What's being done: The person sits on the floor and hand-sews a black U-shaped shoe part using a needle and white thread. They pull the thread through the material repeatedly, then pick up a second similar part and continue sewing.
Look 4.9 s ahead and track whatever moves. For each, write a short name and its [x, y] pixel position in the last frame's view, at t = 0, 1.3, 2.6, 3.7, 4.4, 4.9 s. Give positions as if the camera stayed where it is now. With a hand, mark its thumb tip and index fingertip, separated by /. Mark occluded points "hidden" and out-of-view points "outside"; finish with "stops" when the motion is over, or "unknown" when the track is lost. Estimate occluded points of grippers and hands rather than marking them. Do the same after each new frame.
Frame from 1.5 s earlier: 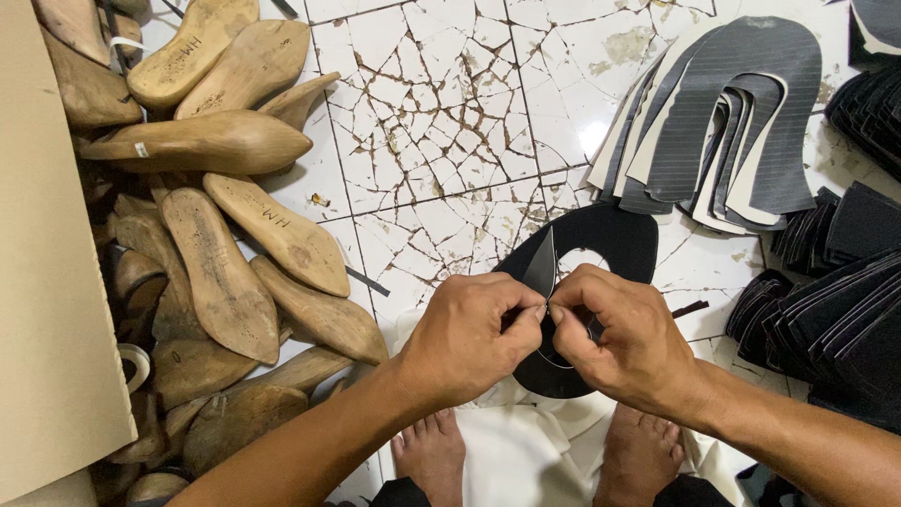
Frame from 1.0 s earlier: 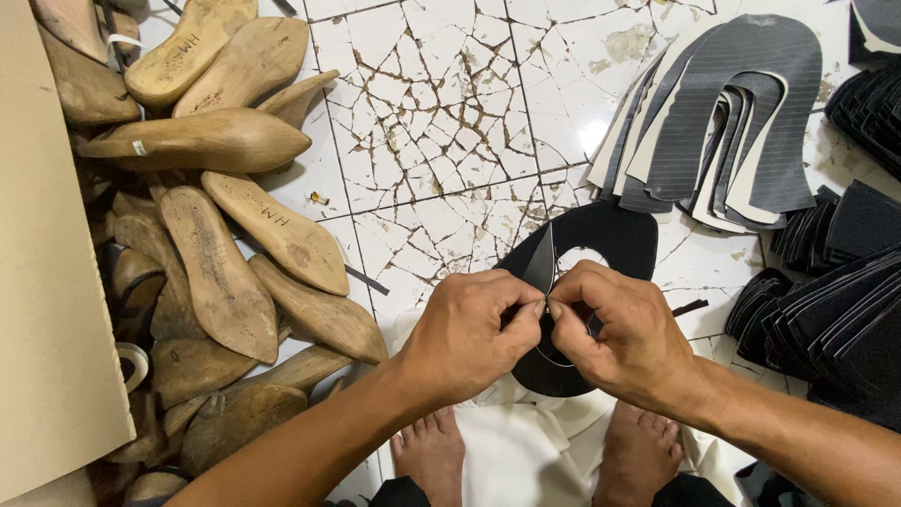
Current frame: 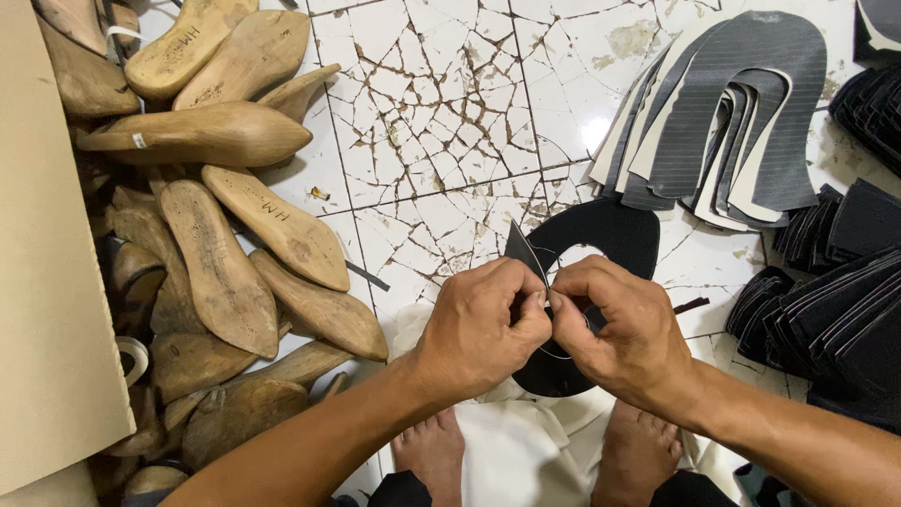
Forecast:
black U-shaped leather shoe upper: [529, 262] [522, 262] [526, 280] [524, 275] [518, 275] [516, 273]
left hand: [540, 297]/[528, 297] [530, 302]/[524, 302] [524, 331]/[530, 321] [527, 337]/[534, 323] [524, 334]/[528, 321] [522, 329]/[524, 320]
right hand: [557, 305]/[557, 295] [544, 307]/[546, 293] [566, 326]/[549, 337] [562, 334]/[544, 338] stops

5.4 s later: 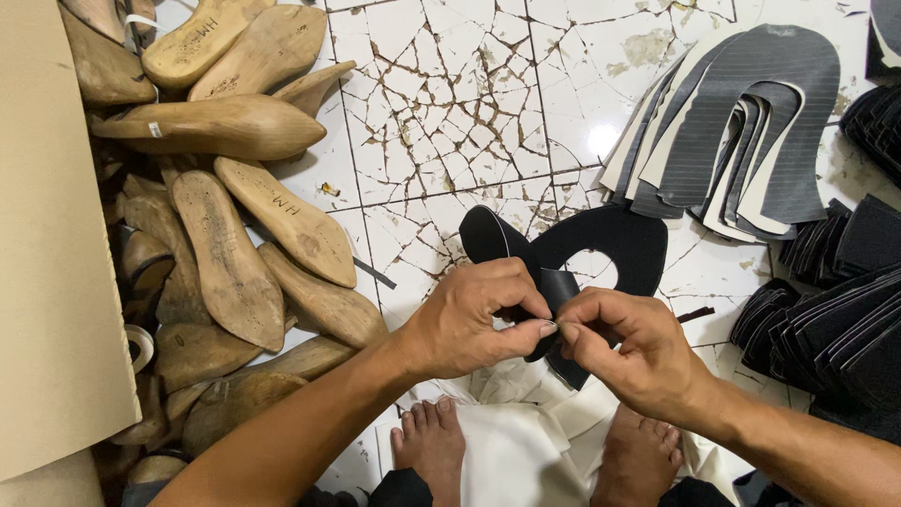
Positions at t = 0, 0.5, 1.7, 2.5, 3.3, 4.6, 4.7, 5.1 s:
left hand: [539, 327]/[536, 315] [558, 340]/[553, 323] [552, 330]/[550, 329] [547, 328]/[547, 327] [544, 323]/[543, 324] [551, 316]/[547, 316] [553, 322]/[549, 318] [553, 331]/[547, 328]
right hand: [566, 333]/[560, 337] [572, 333]/[572, 336] [565, 325]/[573, 323] [567, 327]/[571, 324] [565, 326]/[566, 323] [568, 321]/[565, 315] [569, 324]/[569, 315] [567, 334]/[570, 326]

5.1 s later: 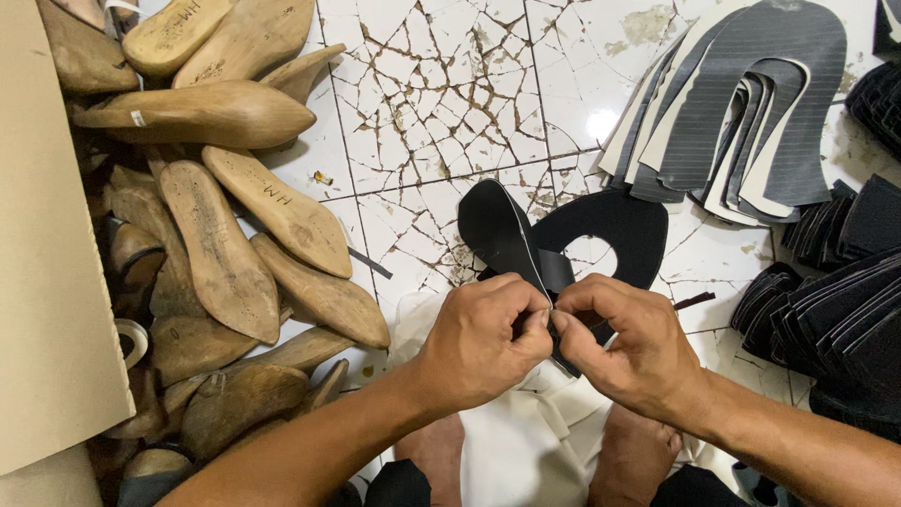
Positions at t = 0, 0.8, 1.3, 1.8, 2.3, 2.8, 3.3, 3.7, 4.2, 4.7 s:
left hand: [548, 321]/[542, 317] [542, 328]/[536, 328] [541, 330]/[535, 329] [540, 333]/[539, 331] [538, 343]/[537, 341] [541, 344]/[537, 340] [538, 344]/[537, 342] [537, 346]/[534, 343] [542, 351]/[544, 352] [539, 339]/[531, 339]
right hand: [562, 323]/[566, 314] [563, 327]/[564, 323] [562, 329]/[563, 328] [560, 329]/[561, 332] [560, 338]/[558, 339] [562, 340]/[558, 341] [563, 339]/[560, 341] [560, 348]/[562, 341] [568, 344]/[566, 344] [560, 343]/[560, 340]

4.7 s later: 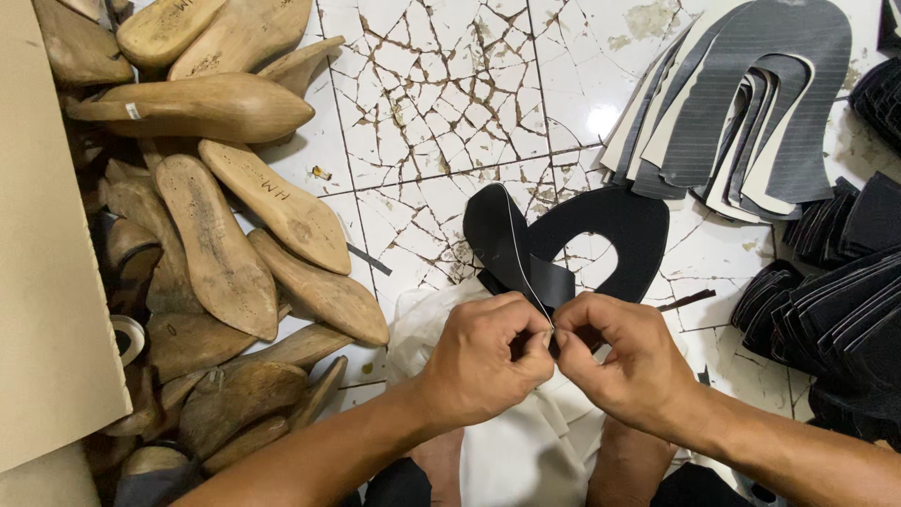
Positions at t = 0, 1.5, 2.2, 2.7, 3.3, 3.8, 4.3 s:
left hand: [542, 337]/[534, 337] [538, 353]/[538, 350] [533, 354]/[534, 347] [538, 360]/[537, 355] [534, 361]/[535, 356] [536, 348]/[541, 353] [531, 358]/[527, 363]
right hand: [563, 342]/[562, 339] [567, 344]/[565, 346] [568, 347]/[562, 349] [569, 346]/[563, 354] [563, 350]/[558, 354] [561, 356]/[560, 347] [554, 360]/[554, 351]

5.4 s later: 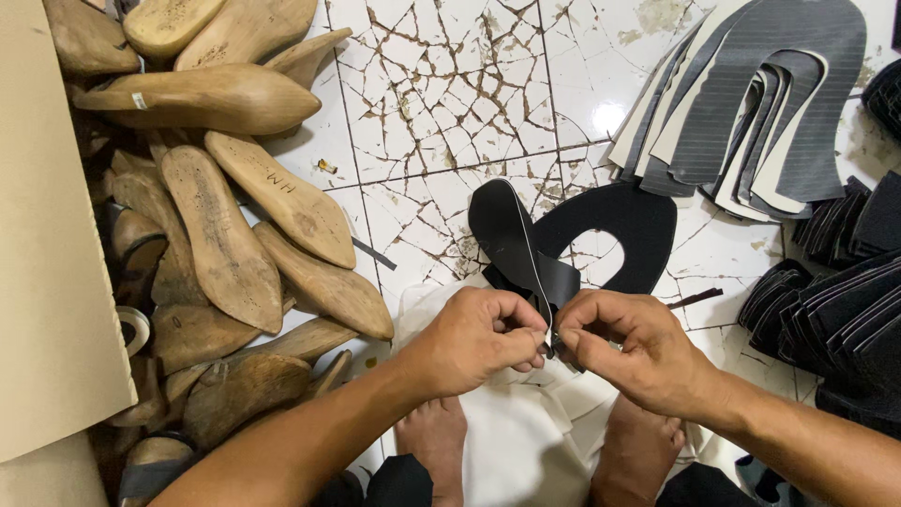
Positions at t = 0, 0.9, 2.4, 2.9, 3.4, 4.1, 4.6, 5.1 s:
right hand: [567, 340]/[563, 346] [567, 335]/[565, 333] [567, 325]/[566, 323] [567, 326]/[563, 322] [562, 335]/[560, 323] [558, 336]/[558, 325] [557, 336]/[557, 326] [571, 344]/[573, 337]

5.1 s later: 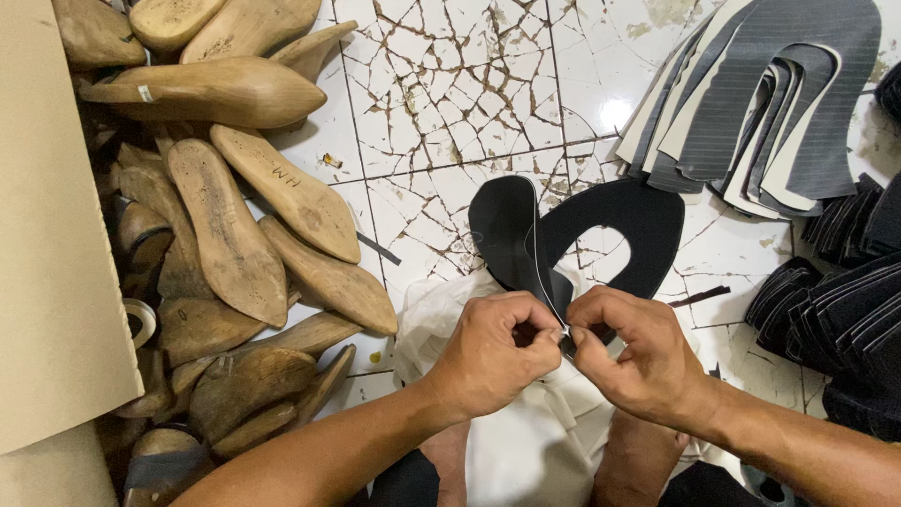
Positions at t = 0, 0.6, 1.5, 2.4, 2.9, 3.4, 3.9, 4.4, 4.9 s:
black U-shaped leather shoe upper: [531, 263] [528, 260] [527, 265] [527, 259] [524, 257] [522, 258] [523, 255] [522, 257] [514, 254]
left hand: [555, 345]/[554, 348] [546, 330]/[547, 331] [547, 330]/[550, 326] [544, 342]/[534, 341] [543, 323]/[540, 325] [553, 331]/[549, 337] [539, 331]/[533, 333] [545, 336]/[539, 331] [559, 323]/[546, 334]
right hand: [578, 340]/[580, 333] [573, 326]/[566, 327] [576, 343]/[574, 342] [562, 340]/[562, 333] [569, 331]/[570, 328] [569, 342]/[569, 336] [570, 336]/[570, 334] [565, 327]/[563, 326] [572, 327]/[571, 322]

